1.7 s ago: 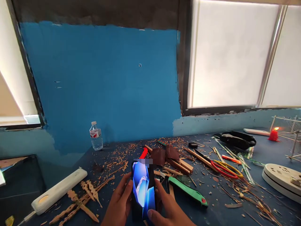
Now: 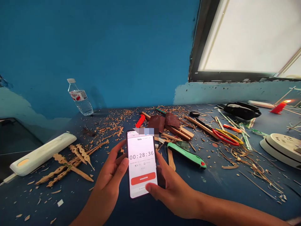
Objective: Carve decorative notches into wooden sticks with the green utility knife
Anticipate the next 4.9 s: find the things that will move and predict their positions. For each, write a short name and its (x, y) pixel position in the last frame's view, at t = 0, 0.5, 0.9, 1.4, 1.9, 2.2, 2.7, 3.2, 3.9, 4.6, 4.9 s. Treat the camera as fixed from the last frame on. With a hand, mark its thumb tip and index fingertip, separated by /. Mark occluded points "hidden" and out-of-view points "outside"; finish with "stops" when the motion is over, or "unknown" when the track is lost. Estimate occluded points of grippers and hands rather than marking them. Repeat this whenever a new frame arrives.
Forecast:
right hand: (147, 190)/(145, 151) (148, 183)/(146, 153) (151, 184)/(147, 151) (153, 182)/(148, 150) (152, 186)/(148, 149) (151, 186)/(148, 149) (157, 173)/(151, 149) (155, 175)/(148, 152) (155, 177)/(150, 150) (152, 183)/(149, 151) (152, 186)/(149, 150)

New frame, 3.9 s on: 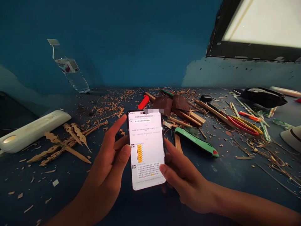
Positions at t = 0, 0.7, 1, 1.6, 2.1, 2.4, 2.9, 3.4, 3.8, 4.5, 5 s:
black smartphone: (146, 149) (146, 150) (146, 150) (147, 150) (147, 150) (146, 149) (146, 149) (153, 157) (155, 159) (152, 160) (152, 158)
left hand: (131, 144)/(123, 118) (132, 143)/(123, 117) (131, 142)/(122, 118) (131, 143)/(123, 119) (132, 143)/(123, 118) (130, 143)/(122, 118) (131, 144)/(126, 119) (133, 156)/(142, 144) (135, 159)/(129, 125) (136, 158)/(133, 131) (134, 166)/(129, 135)
right hand: (163, 167)/(156, 135) (158, 174)/(154, 135) (158, 177)/(155, 135) (163, 161)/(153, 136) (158, 180)/(149, 140) (153, 189)/(148, 139) (155, 192)/(149, 138) (161, 163)/(151, 141) (162, 161)/(152, 139) (156, 179)/(150, 147) (154, 201)/(149, 141)

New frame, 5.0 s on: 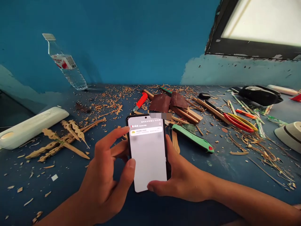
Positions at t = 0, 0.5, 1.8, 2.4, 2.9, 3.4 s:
black smartphone: (148, 153) (148, 153) (153, 149) stops
left hand: (131, 161)/(125, 130) (132, 158)/(128, 128) (139, 164)/(133, 121) (145, 166)/(132, 119) (144, 183)/(130, 124) (142, 185)/(129, 125)

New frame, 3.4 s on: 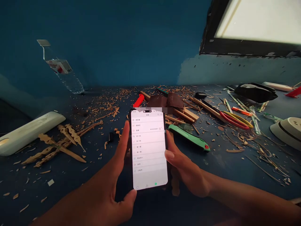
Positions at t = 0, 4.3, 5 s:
black smartphone: (149, 149) (123, 72) (123, 72)
green utility knife: (188, 136) (188, 136) (185, 123)
flat wooden stick with black outline markings: (174, 171) (174, 171) (163, 160)
left hand: (138, 187)/(123, 128) (112, 67)/(106, 64) (173, 144)/(167, 145)
right hand: (160, 150)/(149, 128) (143, 67)/(142, 51) (184, 125)/(181, 122)

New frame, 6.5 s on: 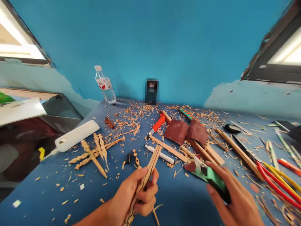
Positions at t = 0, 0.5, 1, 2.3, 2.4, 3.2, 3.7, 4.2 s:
green utility knife: (214, 180) (175, 200) (171, 185) outside outside outside outside outside
flat wooden stick with black outline markings: (143, 183) (156, 187) (153, 175) outside outside outside outside outside
left hand: (151, 168)/(153, 184) (165, 203)/(163, 184) (164, 179)/(158, 189) unknown
right hand: (211, 186)/(209, 164) (172, 207)/(170, 189) (167, 190)/(169, 175) unknown

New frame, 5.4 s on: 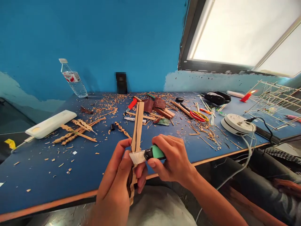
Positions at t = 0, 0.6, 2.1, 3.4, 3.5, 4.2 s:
green utility knife: (153, 153) (149, 146) (156, 72) (163, 61) (163, 61) (142, 71)
flat wooden stick with black outline markings: (136, 148) (135, 134) (130, 77) (138, 80) (135, 74) (130, 63)
left hand: (138, 150)/(134, 145) (139, 147)/(140, 134) (137, 82)/(134, 82) (146, 82)/(146, 88) (143, 76)/(142, 82) (140, 66)/(136, 70)
right hand: (145, 162)/(153, 153) (141, 152)/(154, 147) (158, 53)/(153, 76) (160, 58)/(161, 59) (157, 57)/(157, 61) (143, 64)/(152, 74)

